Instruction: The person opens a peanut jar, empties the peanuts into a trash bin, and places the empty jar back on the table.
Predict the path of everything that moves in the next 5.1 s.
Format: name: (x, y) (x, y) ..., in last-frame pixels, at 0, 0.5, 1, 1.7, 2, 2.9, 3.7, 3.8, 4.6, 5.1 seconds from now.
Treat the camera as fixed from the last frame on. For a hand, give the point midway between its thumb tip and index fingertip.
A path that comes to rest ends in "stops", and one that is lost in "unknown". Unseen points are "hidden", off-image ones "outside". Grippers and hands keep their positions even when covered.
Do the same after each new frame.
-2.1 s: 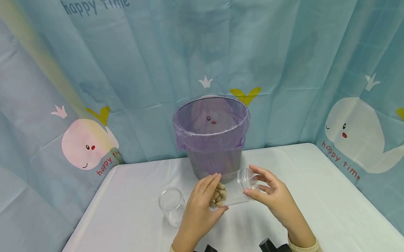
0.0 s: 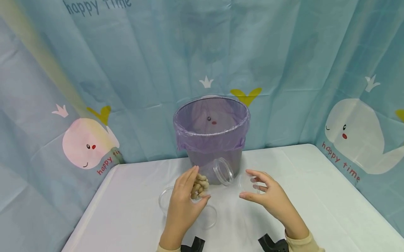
clear round plastic lid: (247, 184) (243, 191) (239, 194) (236, 199) (237, 202) (236, 205) stops
right hand: (239, 184) (233, 191) (228, 195) (226, 198) (228, 202) (229, 207) (229, 209) stops

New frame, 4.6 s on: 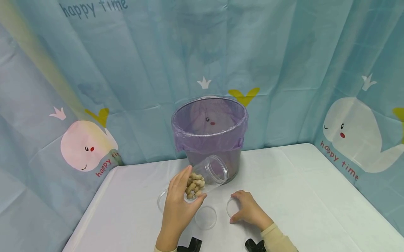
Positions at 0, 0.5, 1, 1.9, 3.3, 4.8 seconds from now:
clear plastic jar of peanuts: (205, 176) (205, 175) (205, 175) (207, 178) (206, 178) (176, 149)
left hand: (194, 183) (194, 183) (193, 184) (196, 185) (200, 185) (168, 157)
right hand: (227, 212) (227, 213) (227, 211) (230, 200) (241, 184) (256, 123)

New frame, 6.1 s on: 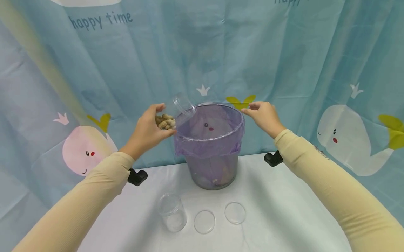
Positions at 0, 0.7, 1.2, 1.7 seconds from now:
clear plastic jar of peanuts: (175, 115) (180, 106) (183, 103) hidden
left hand: (165, 119) (170, 110) (173, 107) unknown

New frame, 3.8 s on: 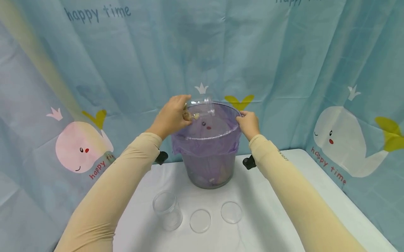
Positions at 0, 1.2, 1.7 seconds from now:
clear plastic jar of peanuts: (198, 109) (192, 101) hidden

